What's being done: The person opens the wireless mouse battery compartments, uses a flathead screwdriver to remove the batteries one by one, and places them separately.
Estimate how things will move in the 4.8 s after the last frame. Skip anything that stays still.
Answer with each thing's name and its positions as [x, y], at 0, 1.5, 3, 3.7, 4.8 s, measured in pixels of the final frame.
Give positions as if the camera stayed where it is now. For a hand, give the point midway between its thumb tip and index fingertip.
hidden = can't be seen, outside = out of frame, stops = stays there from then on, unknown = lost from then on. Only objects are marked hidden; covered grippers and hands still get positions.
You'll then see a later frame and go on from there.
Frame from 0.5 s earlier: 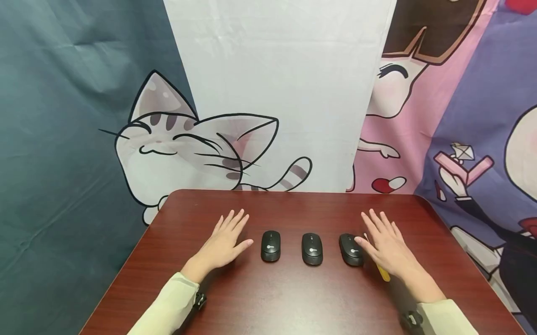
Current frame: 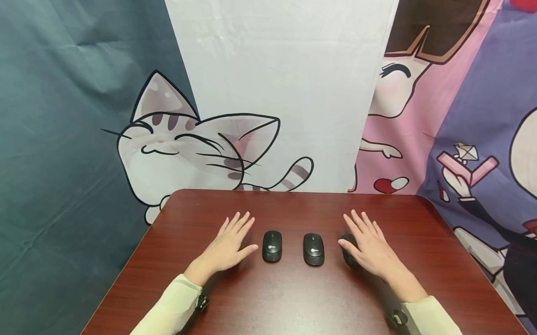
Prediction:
right hand: [343, 230] [306, 235] [278, 246] [273, 250] [275, 240]

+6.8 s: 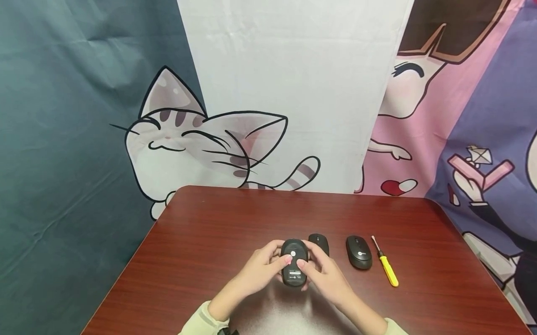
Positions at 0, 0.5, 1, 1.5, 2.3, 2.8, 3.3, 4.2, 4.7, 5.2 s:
black wireless mouse: [294, 262] [296, 266] [298, 266] [300, 264] [302, 265] [302, 266] [298, 265] [278, 259] [271, 255] [267, 250]
black battery cover: [294, 246] [298, 249] [299, 249] [302, 248] [304, 247] [303, 247] [301, 241] [290, 223] [280, 225] [276, 231]
black and silver battery: hidden hidden hidden hidden hidden hidden hidden [282, 251] [275, 247] [271, 243]
left hand: [291, 255] [292, 250] [293, 249] [296, 249] [301, 260] [300, 260] [296, 258] [275, 253] [267, 248] [264, 244]
right hand: [297, 252] [300, 256] [300, 256] [303, 254] [309, 248] [306, 248] [304, 246] [292, 226] [281, 230] [277, 236]

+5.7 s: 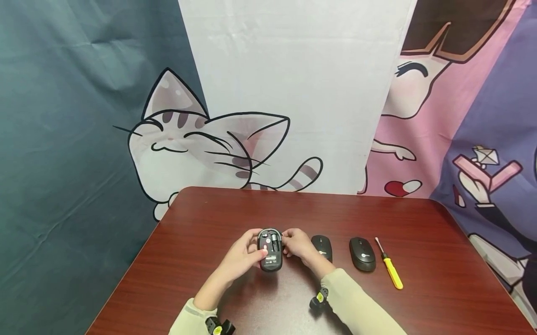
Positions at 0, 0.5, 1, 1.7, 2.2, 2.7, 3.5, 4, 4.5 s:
black wireless mouse: [270, 249] [270, 250] [272, 252] [284, 255] [293, 257] [296, 257] stops
black and silver battery: [274, 243] [274, 244] [277, 245] [289, 249] [298, 250] [302, 250] stops
left hand: [267, 244] [266, 245] [269, 246] [281, 249] [291, 251] [293, 251] [293, 250] [294, 250] [294, 246]
right hand: [279, 241] [280, 240] [280, 235] [294, 233] [320, 239] [348, 244] [369, 252] [382, 259] [391, 265]

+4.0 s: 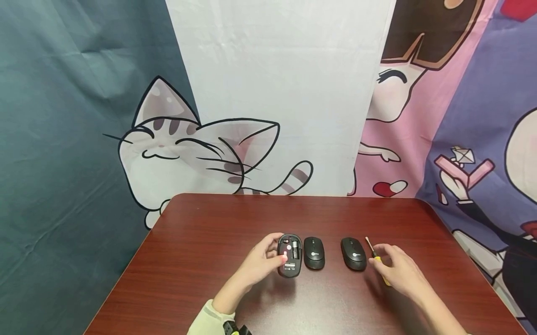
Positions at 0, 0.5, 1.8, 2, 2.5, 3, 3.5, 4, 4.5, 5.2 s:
black wireless mouse: [289, 256] [289, 254] [288, 251] [288, 251] [289, 247] [287, 246] [286, 245] [286, 247] [288, 248] [293, 248]
yellow-handled flathead screwdriver: [378, 261] [378, 261] [378, 261] [378, 261] [383, 253] [389, 228] [386, 229] [390, 235] [391, 248] [377, 254]
right hand: [372, 256] [380, 263] [380, 271] [381, 271] [389, 262] [395, 238] [397, 231] [400, 229] [394, 237] [366, 246]

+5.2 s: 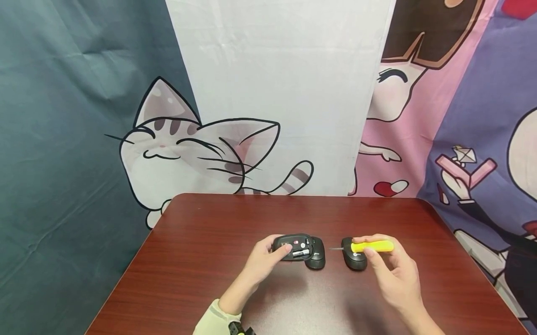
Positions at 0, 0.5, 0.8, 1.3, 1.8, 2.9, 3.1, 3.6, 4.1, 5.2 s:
yellow-handled flathead screwdriver: [360, 248] [344, 252] [342, 252] [336, 257] [336, 255] [340, 252] [341, 252] [330, 259] [328, 262] [338, 250]
right hand: [366, 246] [350, 252] [346, 254] [337, 257] [339, 255] [352, 250] [352, 251] [332, 259] [328, 264] [349, 247]

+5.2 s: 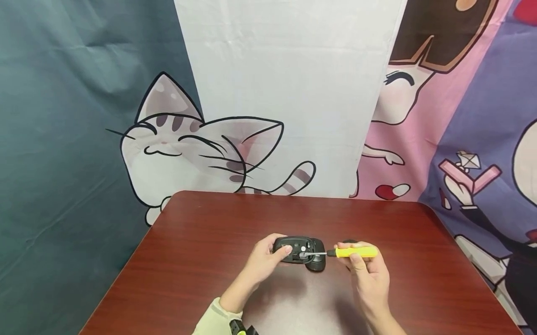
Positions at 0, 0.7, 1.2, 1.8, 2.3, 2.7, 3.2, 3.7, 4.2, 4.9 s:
yellow-handled flathead screwdriver: [341, 253] [352, 245] [357, 244] [379, 246] [392, 253] [394, 259] [391, 267] stops
right hand: [353, 251] [362, 243] [362, 249] [385, 252] [402, 261] [402, 266] [393, 275] [385, 266] [362, 256] [337, 261]

